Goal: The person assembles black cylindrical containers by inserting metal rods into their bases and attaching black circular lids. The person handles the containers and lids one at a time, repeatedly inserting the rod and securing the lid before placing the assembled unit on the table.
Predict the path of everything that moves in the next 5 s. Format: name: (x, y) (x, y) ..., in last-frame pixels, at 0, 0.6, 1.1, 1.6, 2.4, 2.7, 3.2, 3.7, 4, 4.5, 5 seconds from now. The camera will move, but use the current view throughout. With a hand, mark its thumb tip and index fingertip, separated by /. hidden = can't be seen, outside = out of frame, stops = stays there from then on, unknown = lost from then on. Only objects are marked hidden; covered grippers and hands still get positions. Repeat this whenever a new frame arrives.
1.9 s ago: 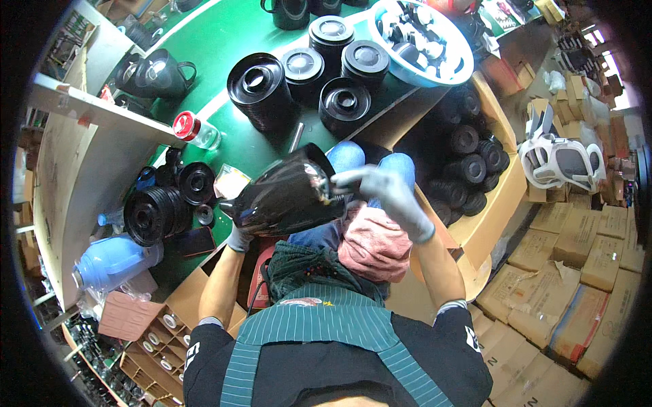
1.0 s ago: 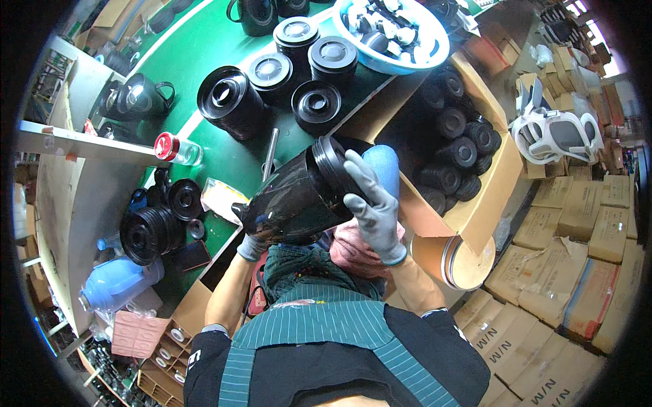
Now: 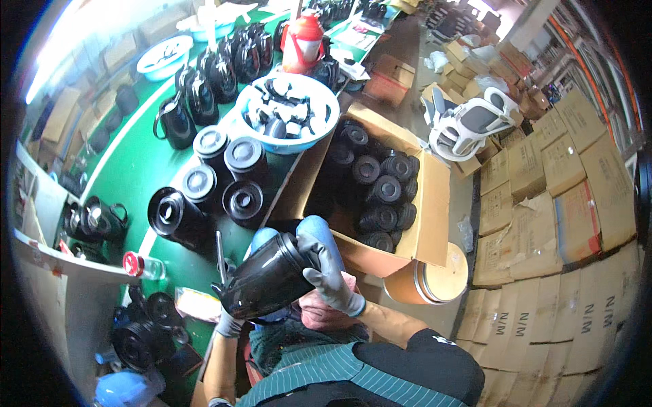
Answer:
black thermos jug: (263, 277) (269, 298) (277, 297) (275, 299) (287, 294) (311, 287) (301, 314) stops
black round base lid: (297, 258) (322, 293) (332, 287) (314, 281) (323, 264) (310, 259) (297, 281) (301, 288) (302, 293) (299, 302) (299, 296)
metal T-handle rod tool: (221, 259) (221, 259) (221, 259) (221, 259) (221, 259) (221, 259) (268, 247) (288, 265) (286, 273) stops
left hand: (252, 295)/(251, 278) (270, 303)/(271, 276) (239, 296)/(243, 283) (245, 305)/(242, 287) (257, 304)/(245, 283) (276, 317)/(279, 293) (261, 271)/(255, 244) (300, 292)/(280, 259) (300, 292)/(278, 257) (269, 258)/(279, 252) (290, 301)/(274, 281)
right hand: (304, 276)/(304, 235) (324, 335)/(305, 286) (333, 321)/(322, 255) (323, 282)/(302, 244) (329, 259)/(307, 242) (313, 274)/(300, 240) (348, 240)/(313, 225) (278, 239)/(262, 242) (278, 244)/(265, 249) (326, 284)/(310, 286) (302, 237)/(291, 253)

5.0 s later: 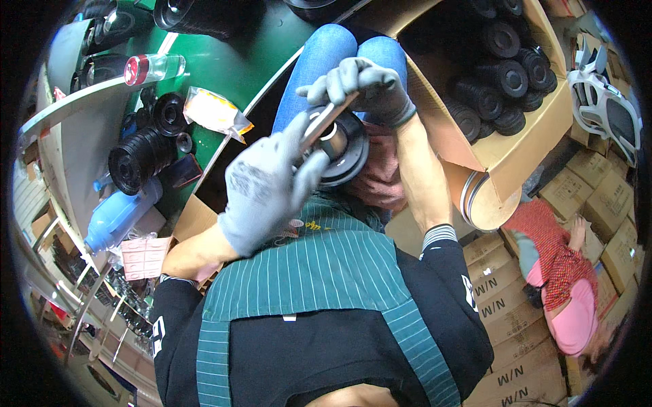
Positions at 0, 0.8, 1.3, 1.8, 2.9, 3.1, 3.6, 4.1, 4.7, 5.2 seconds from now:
black thermos jug: (334, 173) (334, 173) (334, 173) (329, 168) (280, 88) (292, 119) (318, 175) (342, 127) outside outside
black round base lid: (335, 149) (337, 164) (328, 143) (342, 151) (321, 74) (323, 134) (322, 217) (407, 89) hidden hidden
metal T-handle rod tool: (328, 122) (338, 136) (321, 107) (256, 63) (232, 57) stops
left hand: (317, 156)/(306, 115) (398, 84)/(382, 112) (386, 67)/(413, 57) (253, 80)/(252, 90) (284, 157)/(258, 84) (297, 168)/(291, 101) (313, 168)/(314, 128) (305, 161)/(299, 121) outside unknown
right hand: (383, 65)/(353, 83) (336, 243)/(359, 227) (301, 224)/(311, 189) (331, 202)/(356, 141) (315, 156)/(364, 27) (327, 205)/(339, 105) (344, 247)/(332, 217) (393, 163)/(409, 106) (395, 113)/(379, 102) (389, 106)/(379, 103)

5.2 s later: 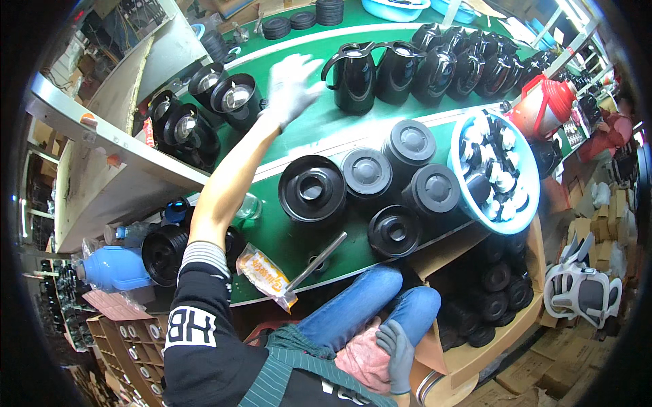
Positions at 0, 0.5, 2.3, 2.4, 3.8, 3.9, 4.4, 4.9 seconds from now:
black thermos jug: (238, 102) (241, 95) (299, 288) (303, 289) (334, 328) (332, 324) (338, 331) (331, 310)
black round base lid: (394, 231) (394, 231) (396, 230) (401, 228) (374, 393) (374, 387) outside (389, 341)
left hand: (321, 88)/(318, 62) (227, 123)/(225, 103) (282, 304)/(296, 290) (282, 305)/(295, 292) (285, 290)/(315, 294) (282, 291)/(309, 289) (301, 301)/(320, 296) (294, 295)/(307, 281)
right hand: (401, 332)/(391, 323) (378, 333)/(376, 313) (410, 232)/(420, 235) (411, 228)/(422, 230) (366, 382)/(390, 359) (366, 377)/(395, 342) (364, 394)/(387, 351) (388, 383)/(412, 338)

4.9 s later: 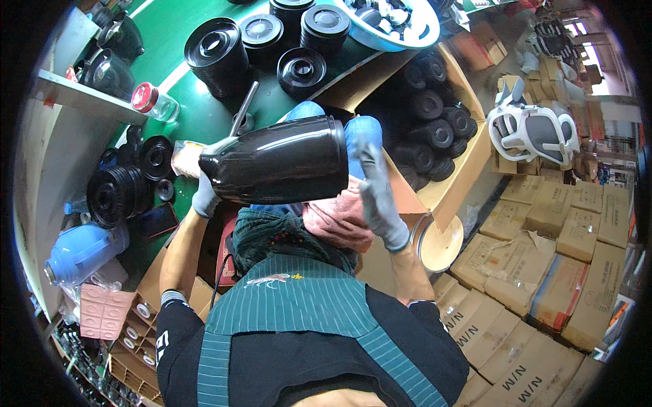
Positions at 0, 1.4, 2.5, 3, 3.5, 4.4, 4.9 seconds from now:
black thermos jug: (275, 163) (291, 199) (277, 181) (284, 187) (308, 176) (313, 213) (313, 213)
black round base lid: (340, 156) (352, 205) (347, 180) (354, 190) (368, 160) (330, 186) (348, 198)
metal T-handle rod tool: (244, 112) (244, 112) (244, 112) (244, 112) (244, 112) (340, 163) (335, 144)
left hand: (233, 156)/(240, 141) (256, 182)/(265, 173) (239, 170)/(244, 146) (245, 171)/(250, 148) (274, 183)/(274, 146) (318, 172)/(338, 147) (365, 220)/(371, 159)
right hand: (359, 187)/(361, 140) (346, 232)/(352, 157) (341, 210)/(355, 147) (345, 217)/(358, 150) (372, 147)/(350, 130) (402, 151)/(372, 134) (318, 136)/(302, 123)

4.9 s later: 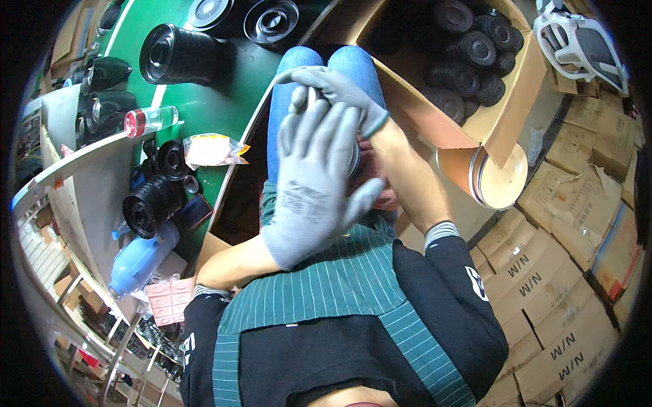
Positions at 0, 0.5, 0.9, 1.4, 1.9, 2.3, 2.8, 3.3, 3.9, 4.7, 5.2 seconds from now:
black round base lid: (351, 158) (342, 151) (324, 163) (324, 163) (334, 164) (343, 172) (332, 147) (322, 137) stops
metal T-handle rod tool: (312, 100) (328, 120) (317, 158) (310, 145) (326, 139) (353, 165) (326, 132) (317, 159) (313, 111) (230, 94) (234, 104)
left hand: (371, 186)/(353, 110) (346, 167)/(334, 111) (277, 158)/(290, 115) (303, 90)/(326, 82) (350, 89)/(368, 100) (426, 126)/(440, 142) (318, 77)/(330, 61) (270, 88)/(273, 61) (322, 134)/(288, 135) (230, 111)/(219, 112) (235, 114)/(226, 93)
right hand: (297, 93)/(277, 85) (315, 86)/(295, 79) (379, 103)/(359, 107) (374, 214)/(360, 202) (340, 240)/(349, 229) (299, 249)/(303, 234) (304, 231)/(288, 208) (419, 64)/(323, 45) (394, 47)/(333, 38) (394, 113)/(374, 91) (420, 107)/(397, 84)

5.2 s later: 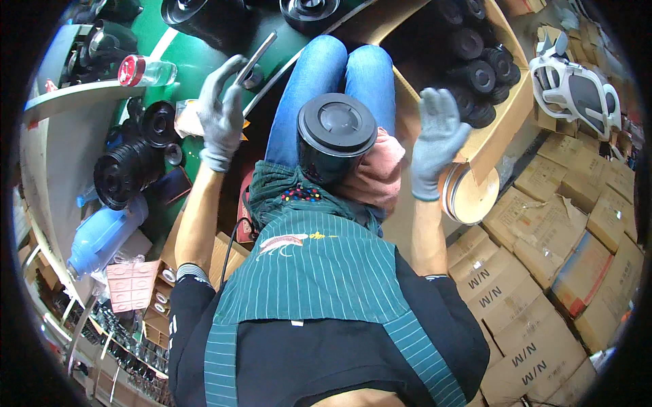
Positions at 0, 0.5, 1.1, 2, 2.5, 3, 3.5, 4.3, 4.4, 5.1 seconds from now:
black thermos jug: (330, 156) (330, 156) (327, 161) (326, 159) (327, 158) (414, 134) (398, 141) (317, 140) (317, 138) (343, 141)
black round base lid: (337, 123) (337, 123) (338, 130) (329, 125) (331, 123) hidden hidden (389, 145) (400, 165) (438, 139)
left hand: (253, 82)/(246, 58) (270, 79)/(295, 62) (309, 110)/(318, 80) (317, 153)/(322, 69) (294, 122)/(312, 98) (287, 114)/(301, 81) (343, 157)/(353, 85) (275, 135)/(280, 103) (274, 135)/(280, 104) (283, 146)/(280, 112)
right hand: (436, 116)/(417, 91) (384, 105)/(361, 87) (337, 148)/(349, 98) (386, 142)/(371, 109) (321, 159)/(328, 99) (482, 150)/(456, 121) (483, 157)/(457, 117) (384, 205)/(418, 115) (377, 236)/(421, 124) (456, 196)/(430, 96)

